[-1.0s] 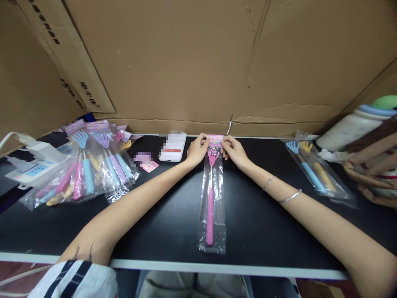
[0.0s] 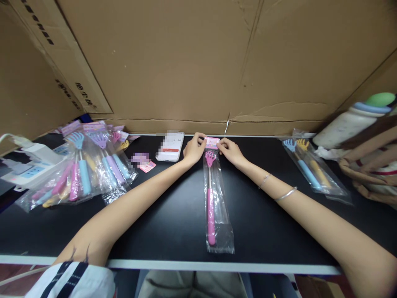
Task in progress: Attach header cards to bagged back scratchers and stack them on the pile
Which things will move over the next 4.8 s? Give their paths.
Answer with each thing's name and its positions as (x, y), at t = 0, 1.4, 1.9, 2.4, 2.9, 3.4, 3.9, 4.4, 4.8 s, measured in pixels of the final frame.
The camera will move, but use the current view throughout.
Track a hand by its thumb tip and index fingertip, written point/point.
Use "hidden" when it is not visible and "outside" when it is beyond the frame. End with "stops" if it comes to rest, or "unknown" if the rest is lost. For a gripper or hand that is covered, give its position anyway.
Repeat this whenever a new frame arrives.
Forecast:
left hand: (205, 140)/(206, 138) (205, 144)/(204, 142) (205, 145)/(204, 144) (205, 145)/(203, 145) (204, 146)/(203, 146) (203, 144)/(202, 146) (203, 145)/(203, 146) (203, 146)/(203, 146) (205, 145)/(205, 144)

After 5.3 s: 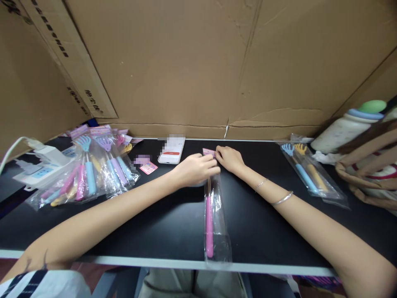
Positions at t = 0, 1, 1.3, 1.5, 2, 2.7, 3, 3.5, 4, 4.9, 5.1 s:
bagged pink back scratcher with header card: (212, 203) (213, 205) (191, 205) (163, 187) (100, 154) stops
bagged blue back scratcher: (301, 170) (301, 170) (301, 170) (301, 170) (301, 170) (301, 170) (301, 170) (301, 170) (301, 170) (265, 176) (245, 178)
left hand: (213, 171)/(213, 172) (208, 191)/(210, 194) (188, 191)/(195, 195) (156, 173)/(169, 177) (93, 151)/(101, 145) (133, 146)/(141, 144) (199, 169)/(203, 166) stops
right hand: (216, 152)/(217, 155) (216, 151)/(218, 153) (217, 151)/(218, 154) (217, 151)/(218, 153) (217, 151)/(218, 154) (216, 152)/(218, 154) (216, 152)/(218, 154) (217, 154)/(218, 157) (260, 158)/(259, 160) (255, 168)/(251, 165) (239, 172)/(234, 169)

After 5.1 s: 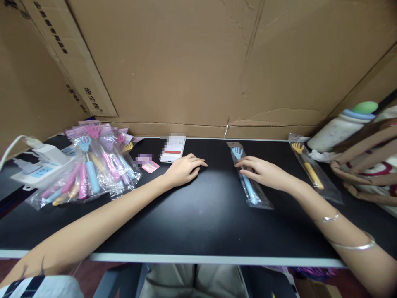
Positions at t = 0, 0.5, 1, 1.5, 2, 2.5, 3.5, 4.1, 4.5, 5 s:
bagged blue back scratcher: (247, 176) (214, 180) (206, 179) (209, 180) (209, 180) (210, 179) (208, 183) (209, 195) (213, 202) (215, 202)
right hand: (240, 170)/(235, 167) (213, 176)/(204, 173) (206, 172)/(200, 175) (212, 166)/(209, 164) (211, 166)/(209, 164) (214, 162)/(214, 160) (211, 168)/(207, 164) (219, 157)/(214, 156) (216, 160)/(211, 159) (213, 160)/(208, 156)

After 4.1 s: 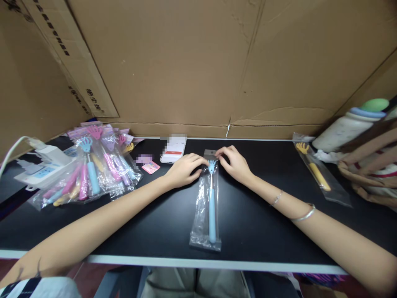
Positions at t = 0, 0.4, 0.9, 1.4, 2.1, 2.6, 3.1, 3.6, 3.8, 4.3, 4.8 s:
bagged blue back scratcher: (209, 197) (214, 204) (215, 204) (215, 204) (216, 203) (216, 204) stops
pink and white header card: (145, 159) (145, 159) (145, 159) (145, 159) (144, 160) (160, 144) (213, 155) (213, 159) (213, 159) (212, 159) (214, 155)
left hand: (201, 170)/(209, 167) (202, 171)/(210, 170) (202, 171)/(209, 170) (152, 161)/(156, 153) (148, 162)/(146, 158) (161, 148)/(163, 144) (218, 156)/(212, 156) (208, 145)/(209, 148) (207, 153)/(206, 152) (206, 156)/(206, 156) (209, 149)/(211, 152)

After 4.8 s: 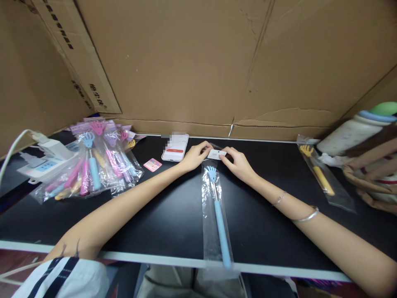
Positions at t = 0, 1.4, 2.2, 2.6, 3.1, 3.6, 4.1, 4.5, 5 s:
left hand: (211, 149)/(213, 152) (207, 145)/(212, 144) stops
right hand: (220, 156)/(219, 157) (217, 148)/(218, 150) (216, 150)/(217, 146) (217, 147)/(219, 153) (215, 151)/(216, 151) stops

